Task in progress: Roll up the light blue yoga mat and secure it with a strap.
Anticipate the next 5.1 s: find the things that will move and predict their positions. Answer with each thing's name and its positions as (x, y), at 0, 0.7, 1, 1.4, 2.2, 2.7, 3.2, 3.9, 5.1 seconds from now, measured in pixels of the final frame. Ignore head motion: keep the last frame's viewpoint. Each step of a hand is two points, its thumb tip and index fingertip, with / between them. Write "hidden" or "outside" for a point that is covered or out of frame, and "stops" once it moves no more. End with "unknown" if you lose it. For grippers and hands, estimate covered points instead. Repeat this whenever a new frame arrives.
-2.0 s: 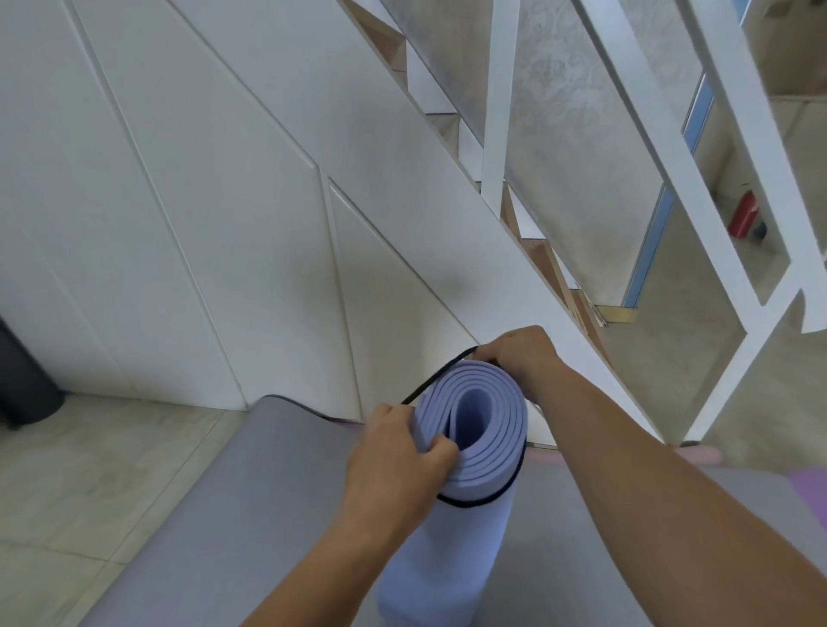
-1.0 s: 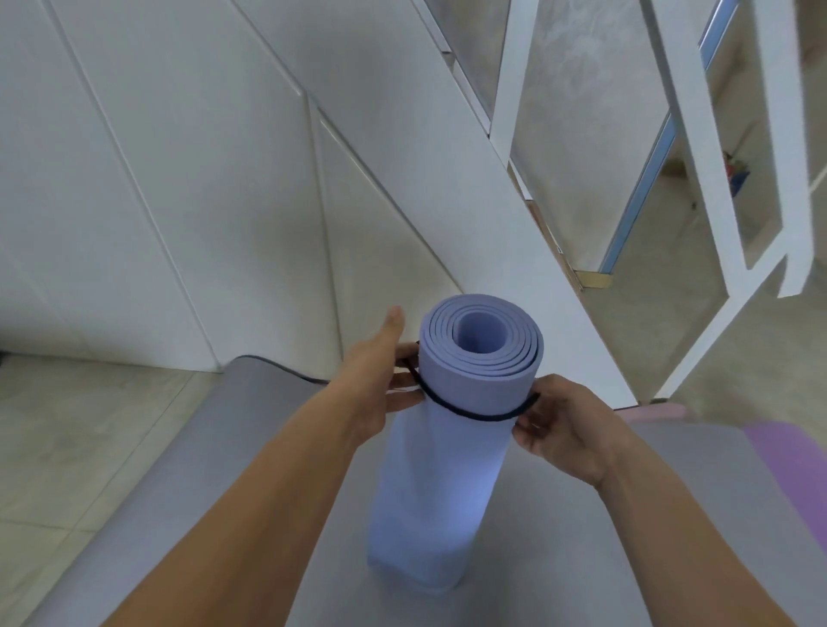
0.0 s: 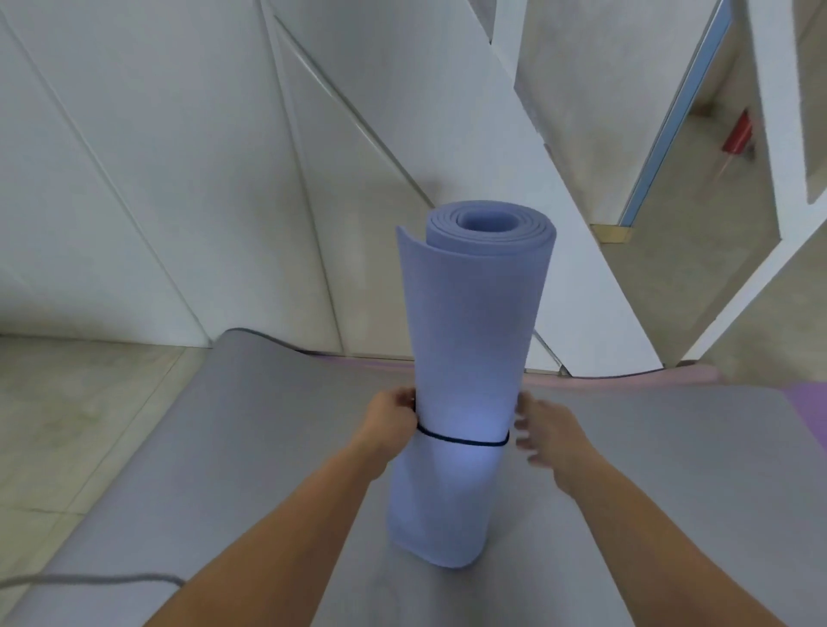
light blue yoga mat: (463, 407) (619, 432) (575, 447) (520, 500) (523, 527) (525, 515) (524, 511) (516, 500) (519, 506)
black elastic strap: (463, 441) (584, 472) (540, 460) (546, 506) (543, 533) (537, 514) (535, 506) (526, 497) (530, 508)
left hand: (402, 423)/(427, 399) (520, 476)/(511, 476) (483, 448)/(498, 450) (497, 485)/(502, 480) (540, 483)/(548, 480) (519, 486)/(502, 483) (525, 524)/(511, 481) (503, 537)/(520, 460) (422, 450)/(393, 457)
right hand: (520, 393)/(516, 414) outside/(808, 275) (797, 414)/(762, 396) (684, 497)/(695, 481) (558, 491)/(567, 495) (560, 485)/(563, 487) (538, 541)/(546, 538) (527, 523)/(527, 514) (593, 479)/(600, 473)

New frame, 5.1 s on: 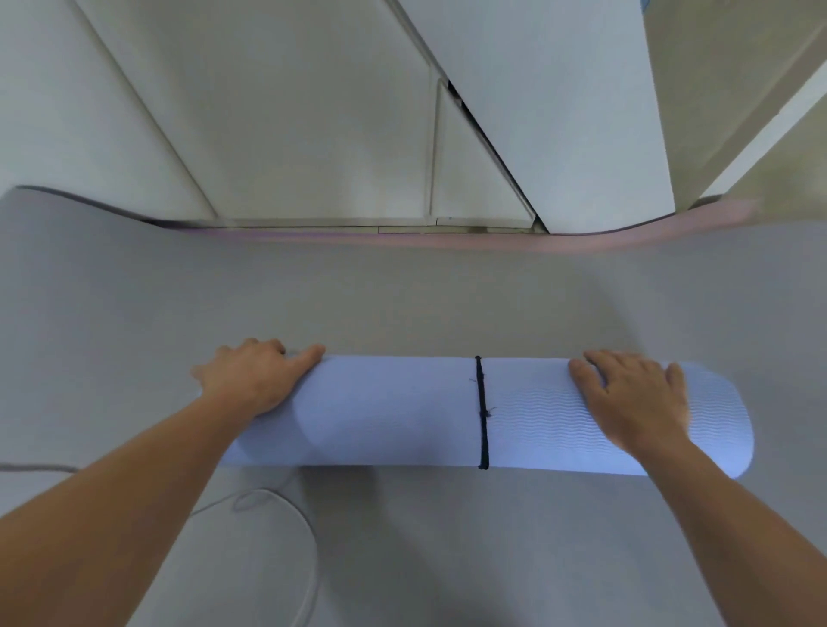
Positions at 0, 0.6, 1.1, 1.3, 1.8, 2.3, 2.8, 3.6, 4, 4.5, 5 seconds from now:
light blue yoga mat: (468, 411) (481, 417) (416, 340) (345, 258) (347, 183) (195, 190) hidden outside outside outside outside
black elastic strap: (483, 412) (498, 436) (472, 398) (368, 335) (409, 305) hidden hidden hidden outside hidden hidden
left hand: (318, 345)/(282, 360) (203, 348)/(220, 380) outside unknown
right hand: (579, 364)/(586, 356) (474, 386)/(498, 393) (413, 182)/(420, 236) unknown

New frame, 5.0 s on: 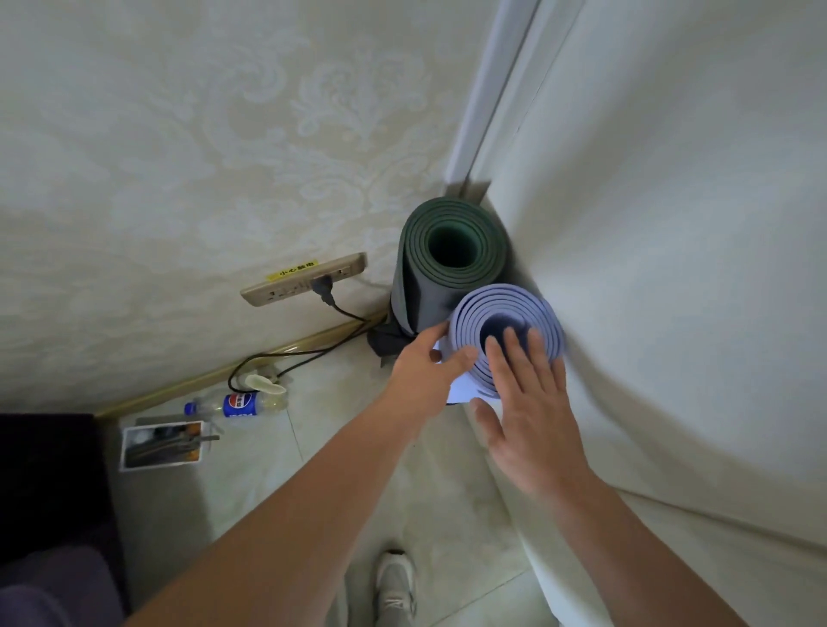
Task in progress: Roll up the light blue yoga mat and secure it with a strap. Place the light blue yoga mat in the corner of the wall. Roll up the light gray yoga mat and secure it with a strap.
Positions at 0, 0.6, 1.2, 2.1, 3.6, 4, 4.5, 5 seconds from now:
light blue yoga mat: (498, 346) (450, 347) (450, 347) (450, 347) hidden hidden hidden hidden
left hand: (477, 350)/(461, 328) outside/(327, 624) unknown
right hand: (477, 399)/(493, 342) outside/(486, 591) unknown

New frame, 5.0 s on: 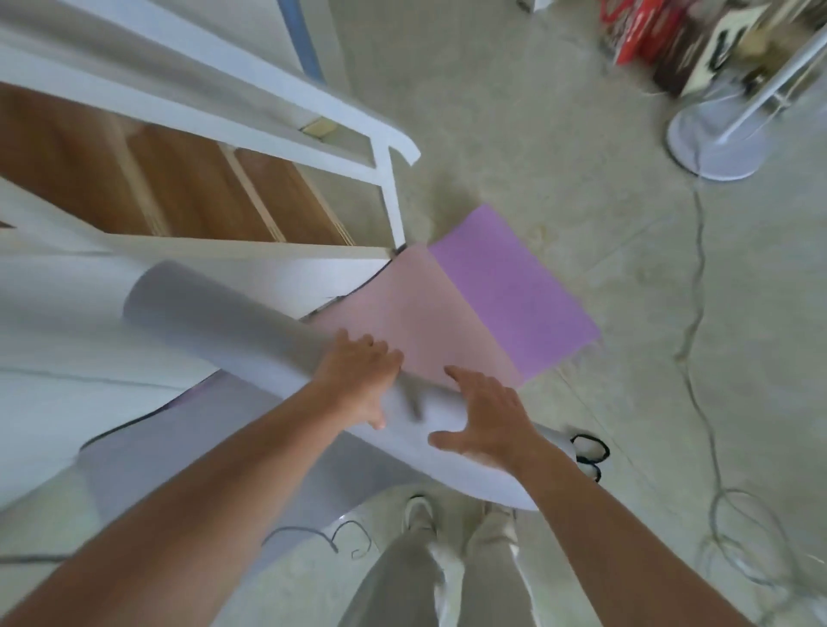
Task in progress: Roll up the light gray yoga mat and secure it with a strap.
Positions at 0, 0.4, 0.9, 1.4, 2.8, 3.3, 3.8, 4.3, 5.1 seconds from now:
light gray yoga mat: (388, 407) (318, 540) outside outside outside outside outside outside outside
left hand: (378, 423)/(385, 368) (288, 587)/(293, 480) outside outside outside outside outside outside outside
right hand: (428, 435)/(446, 361) (358, 556)/(358, 482) outside outside outside outside outside outside outside

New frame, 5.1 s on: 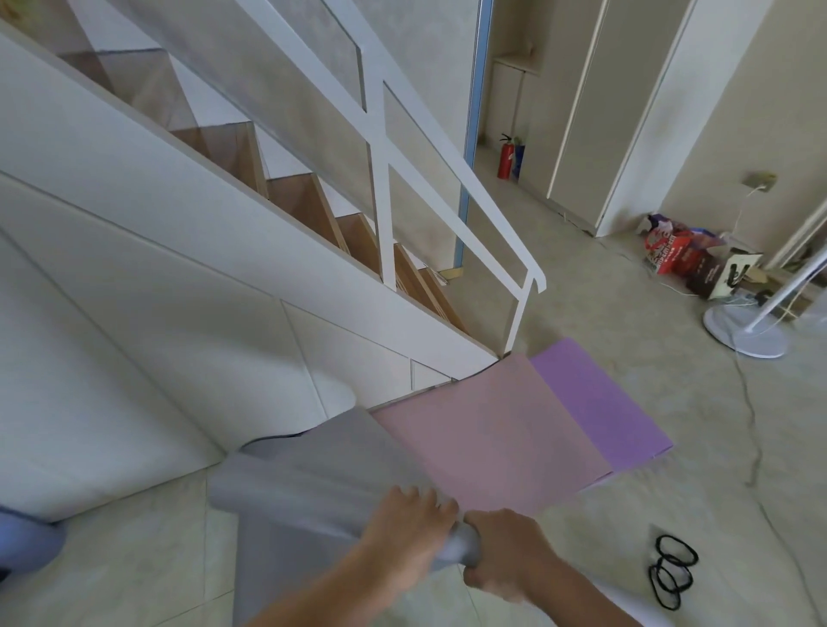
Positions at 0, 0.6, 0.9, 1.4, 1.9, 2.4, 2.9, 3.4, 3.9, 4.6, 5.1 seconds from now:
light gray yoga mat: (452, 543) (448, 514) (452, 509) (453, 531) (441, 537) (434, 528) (434, 509) (440, 497) (443, 505) (444, 504) (429, 495)
left hand: (400, 600)/(423, 544) (427, 532)/(432, 499) (417, 509)/(437, 471) (427, 551)/(428, 500) (424, 565)/(419, 498) (413, 547)/(415, 485) (407, 531)/(416, 460) (416, 513)/(425, 449) (419, 519)/(427, 457) (402, 519)/(444, 422) (398, 512)/(413, 444)
right hand: (468, 561)/(472, 540) (459, 523)/(463, 493) (471, 543)/(474, 518) (465, 564)/(469, 528) (456, 558)/(455, 508) (453, 549)/(447, 488) (460, 530)/(450, 470) (463, 519)/(452, 449) (468, 535)/(459, 451) (474, 532)/(460, 473) (450, 533)/(443, 460)

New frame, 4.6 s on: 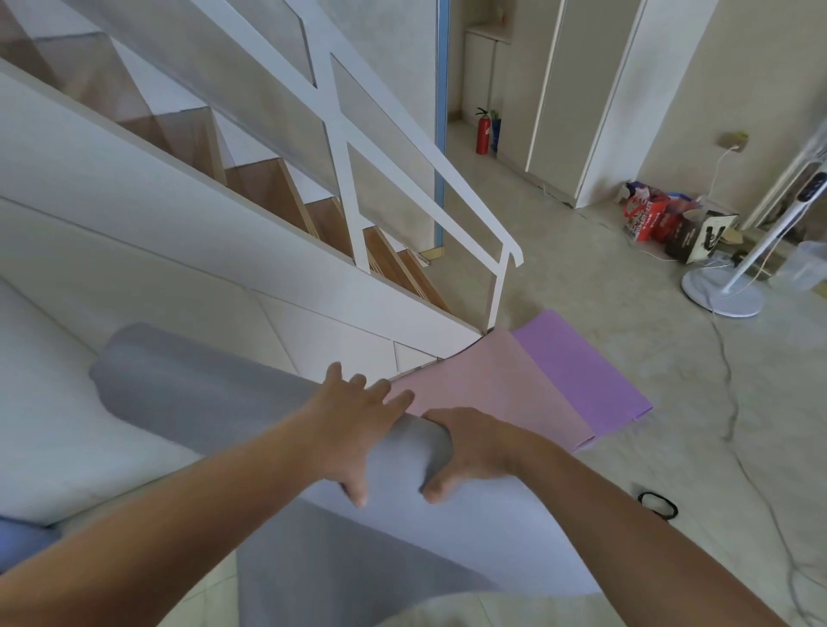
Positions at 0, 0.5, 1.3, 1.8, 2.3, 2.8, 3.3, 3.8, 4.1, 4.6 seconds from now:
light gray yoga mat: (401, 472) (384, 464) (354, 459) (365, 399) (373, 268) (343, 168) (385, 214) (455, 465) (448, 498) (449, 529)
left hand: (359, 490)/(400, 394) (351, 482)/(369, 417) (319, 459)/(341, 387) (344, 398)/(364, 297) (326, 252)/(342, 177) (312, 149)/(308, 100) (343, 237)/(340, 135) (413, 487)/(444, 374) (424, 529)/(431, 466) (432, 533)/(438, 482)
right hand: (428, 496)/(417, 442) (405, 498)/(401, 431) (391, 484)/(373, 433) (391, 393)/(382, 319) (408, 266)/(382, 177) (380, 185)/(328, 58) (435, 220)/(362, 102) (488, 472)/(447, 392) (486, 526)/(441, 438) (482, 546)/(429, 445)

